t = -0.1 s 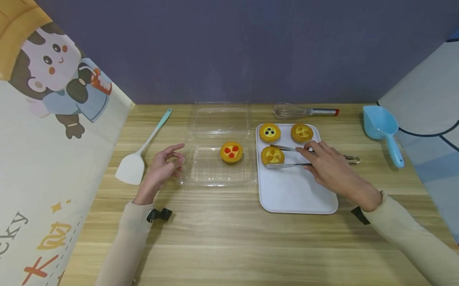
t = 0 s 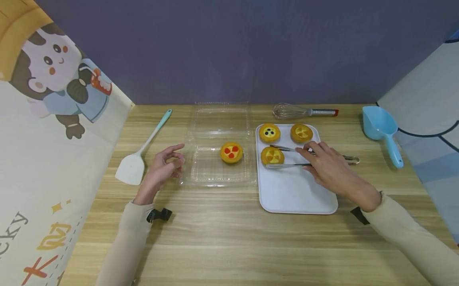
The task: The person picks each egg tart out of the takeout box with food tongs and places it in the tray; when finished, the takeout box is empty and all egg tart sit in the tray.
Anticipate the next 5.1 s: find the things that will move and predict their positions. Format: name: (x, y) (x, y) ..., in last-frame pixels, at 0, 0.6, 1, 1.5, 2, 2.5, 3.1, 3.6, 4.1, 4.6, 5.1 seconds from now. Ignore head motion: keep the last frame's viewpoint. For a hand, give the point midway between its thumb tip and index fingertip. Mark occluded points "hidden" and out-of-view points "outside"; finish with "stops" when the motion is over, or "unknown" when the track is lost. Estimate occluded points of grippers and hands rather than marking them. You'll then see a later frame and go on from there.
metal food tongs: (308, 158) (309, 159) (310, 156) (285, 147) (262, 148) (253, 153) (249, 157) (249, 157) (253, 155) (281, 147) (331, 147)
egg tart with red strawberry topping: (232, 153) (232, 153) (232, 153) (232, 153) (232, 153) (224, 159) (222, 162) (222, 162) (223, 160) (245, 145) (291, 140)
right hand: (304, 159) (303, 160) (302, 156) (280, 148) (257, 150) (248, 156) (244, 159) (244, 159) (247, 157) (275, 147) (323, 147)

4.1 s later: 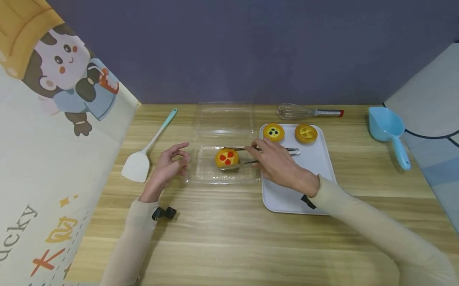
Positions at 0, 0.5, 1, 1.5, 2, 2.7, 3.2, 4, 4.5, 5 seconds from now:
metal food tongs: (257, 155) (285, 147) (336, 148) (345, 164) (342, 166) (342, 167) (344, 167) (367, 156) (366, 157) (361, 158)
egg tart with red strawberry topping: (227, 159) (249, 144) (296, 140) (308, 156) stops
right hand: (251, 156) (279, 147) (328, 147) (341, 165) (338, 167) (338, 167) (340, 166) (375, 159) (373, 160) (369, 161)

